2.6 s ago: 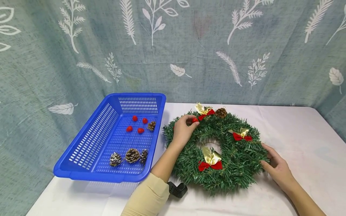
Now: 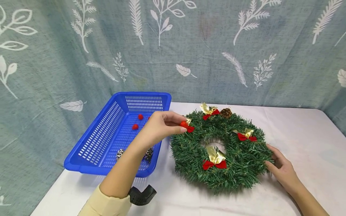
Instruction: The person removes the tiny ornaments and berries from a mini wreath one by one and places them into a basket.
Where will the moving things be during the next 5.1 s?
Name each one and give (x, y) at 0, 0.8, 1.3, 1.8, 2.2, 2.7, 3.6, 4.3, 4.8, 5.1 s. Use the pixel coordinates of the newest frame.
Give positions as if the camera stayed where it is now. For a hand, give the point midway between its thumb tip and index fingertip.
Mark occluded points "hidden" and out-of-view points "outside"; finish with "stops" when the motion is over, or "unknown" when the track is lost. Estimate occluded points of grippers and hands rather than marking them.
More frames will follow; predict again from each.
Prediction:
small red berry: (184, 125) (157, 131) (146, 122) (132, 116) (124, 108) (125, 106) (131, 118) stops
left hand: (180, 126) (153, 132) (142, 124) (128, 117) (119, 109) (120, 107) (125, 119) (126, 115) (131, 104) (136, 98)

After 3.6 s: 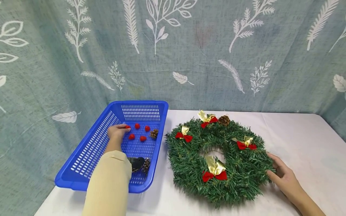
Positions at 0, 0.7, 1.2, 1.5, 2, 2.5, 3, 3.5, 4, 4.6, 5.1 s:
left hand: (121, 128) (122, 124) (128, 112) (132, 106) (143, 106) (148, 106) (158, 102) (174, 99) (190, 101) (206, 101) (213, 104)

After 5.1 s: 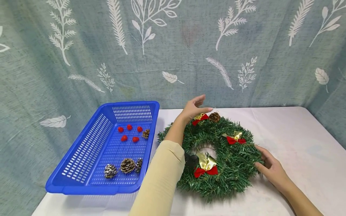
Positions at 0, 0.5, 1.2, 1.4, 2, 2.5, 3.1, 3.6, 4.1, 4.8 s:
brown pine cone: (215, 118) (215, 118) (214, 116) (213, 115) (209, 111) (200, 103) (191, 96) (183, 95) (176, 97) (155, 99)
left hand: (202, 102) (210, 110) (211, 115) (210, 115) (206, 110) (198, 102) (188, 96) (179, 94) (171, 96) (150, 99)

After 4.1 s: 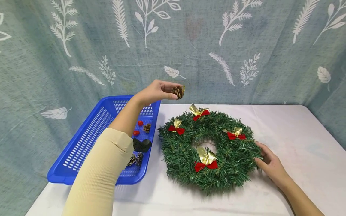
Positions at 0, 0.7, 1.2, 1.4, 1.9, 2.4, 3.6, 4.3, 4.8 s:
brown pine cone: (178, 92) (157, 94) (136, 98) (131, 102) (133, 116) (138, 131) (142, 140) stops
left hand: (174, 91) (152, 94) (133, 100) (128, 104) (130, 118) (133, 132) (135, 135) (132, 122) (129, 101)

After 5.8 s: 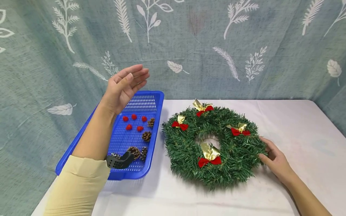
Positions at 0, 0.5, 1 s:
left hand: (132, 72) (130, 78) (145, 97)
right hand: (250, 144) (251, 141) (260, 136)

